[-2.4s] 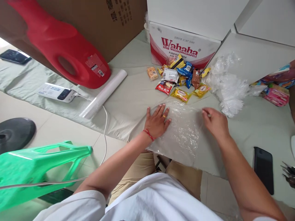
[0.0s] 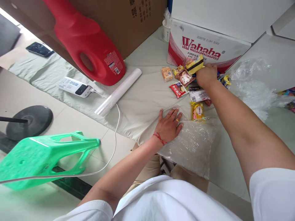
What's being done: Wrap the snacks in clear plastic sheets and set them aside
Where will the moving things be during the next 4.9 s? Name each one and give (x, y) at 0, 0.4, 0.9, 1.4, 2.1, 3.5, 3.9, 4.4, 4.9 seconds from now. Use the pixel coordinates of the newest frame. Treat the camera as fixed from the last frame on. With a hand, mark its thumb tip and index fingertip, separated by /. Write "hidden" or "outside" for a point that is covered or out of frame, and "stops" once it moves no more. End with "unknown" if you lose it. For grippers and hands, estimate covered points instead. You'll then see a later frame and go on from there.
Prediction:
light blue snack packet: hidden (223, 68) (192, 146) (192, 150) stops
yellow wrapped cake: (197, 111) (197, 111) (197, 111) (197, 111) (217, 107) (190, 133) (190, 135) (189, 133) (189, 132)

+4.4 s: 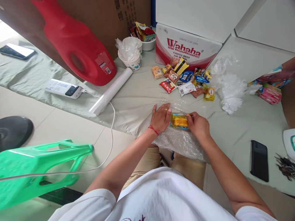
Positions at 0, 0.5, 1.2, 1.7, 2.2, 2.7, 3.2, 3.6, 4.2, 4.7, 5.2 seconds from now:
clear plastic sheet: (182, 134) (182, 134) (186, 132) (184, 131) (176, 132) (170, 131) (175, 136) (181, 134) (182, 130) (180, 129) (183, 120)
light blue snack packet: (180, 126) (180, 126) (180, 126) (180, 126) (183, 113) (186, 116) (189, 118) hidden hidden hidden hidden
left hand: (170, 109)/(171, 104) (170, 110)/(171, 107) (180, 127)/(183, 118) (181, 124)/(186, 110) (179, 119)/(173, 96) (152, 112)/(155, 113) (183, 126)/(185, 124) (182, 121)/(184, 118) (180, 121)/(184, 122) (179, 120)/(185, 123) (180, 118)/(179, 121)
right hand: (188, 114)/(188, 117) (192, 104)/(190, 101) (187, 104)/(187, 105) (185, 104)/(184, 105) (183, 125)/(175, 120) (184, 129)/(173, 123) (183, 131)/(176, 127) (195, 137)/(190, 131) (179, 150)/(176, 151) (172, 146)/(171, 142) (187, 111)/(184, 112)

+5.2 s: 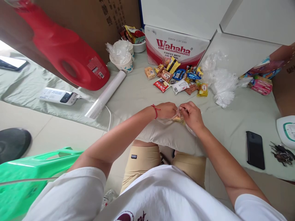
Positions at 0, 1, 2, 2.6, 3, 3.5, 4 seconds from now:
clear plastic sheet: (177, 117) (170, 114) (169, 115) (169, 115) (175, 116) (183, 117) (185, 118)
yellow wrapped cake: (177, 117) (172, 114) (170, 115) (170, 115) (174, 115) (179, 116) (179, 118)
left hand: (175, 115)/(174, 119) (158, 112)/(154, 116) (160, 112)/(157, 113) unknown
right hand: (181, 108)/(179, 109) (179, 108)/(179, 110) (178, 109)/(177, 110) (178, 109)/(177, 110) (177, 110)/(177, 111) (186, 103)/(185, 105) (193, 109)/(194, 109)

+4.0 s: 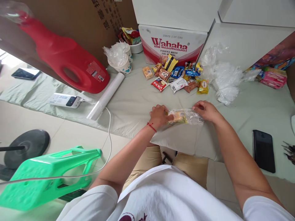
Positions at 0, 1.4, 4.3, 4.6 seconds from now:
clear plastic sheet: (183, 117) (172, 111) hidden hidden
paper cup with blue print: (121, 64) (121, 64) (124, 58) (164, 88)
crumpled plastic wrap: (116, 55) (116, 55) (116, 47) (169, 97)
left hand: (172, 117)/(168, 113) (174, 123)/(170, 120) (125, 65)/(128, 66) (162, 108)/(165, 110)
right hand: (192, 108)/(194, 107) (175, 118)/(174, 112) unknown

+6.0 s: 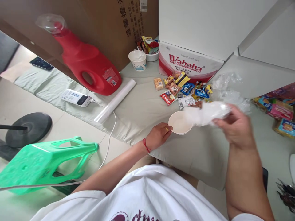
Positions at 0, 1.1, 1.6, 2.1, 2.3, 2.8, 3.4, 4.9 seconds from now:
paper cup with blue print: (180, 123) (203, 132) (249, 116) (264, 110) stops
paper cup with blue print: (138, 60) (138, 60) (138, 60) (138, 60) (138, 60) (153, 84) (177, 124) (183, 128)
crumpled plastic wrap: (207, 114) (237, 93) stops
small plastic wrap wad: (138, 55) (138, 55) (138, 55) (138, 55) (138, 55) (153, 81) (177, 122) hidden
left hand: (171, 131)/(173, 130) (184, 146)/(184, 148) (167, 141)/(169, 135) (139, 131)/(144, 133) (140, 101)/(144, 101) unknown
right hand: (211, 118)/(216, 105) (204, 157)/(198, 149) unknown

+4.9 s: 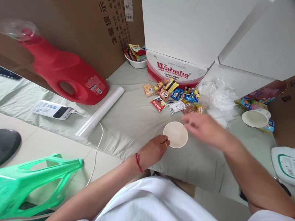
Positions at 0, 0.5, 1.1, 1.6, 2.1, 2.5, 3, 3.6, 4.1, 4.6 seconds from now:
paper cup with blue print: (255, 118) (255, 118) (255, 118) (255, 118) (255, 118) (255, 118) (253, 109) (259, 91) (263, 89) (263, 89)
paper cup with blue print: (176, 134) (173, 137) (177, 141) (229, 127) (264, 122) (271, 114) (268, 112) (261, 89) (264, 87) (264, 87)
left hand: (167, 145)/(169, 149) (166, 148)/(167, 153) (169, 150)/(172, 154) (171, 150)/(177, 145) (142, 144)/(146, 143) (142, 145)/(146, 144) (142, 144)/(146, 143) (143, 144)/(146, 143) (143, 145)/(145, 144) (139, 141)/(143, 140)
right hand: (190, 121)/(186, 116) (228, 89)/(224, 85) (230, 96)/(231, 86) (232, 140)/(230, 139) (259, 128)/(257, 128) (259, 122)/(260, 119) (257, 121)/(260, 118) (265, 95)/(268, 93) unknown

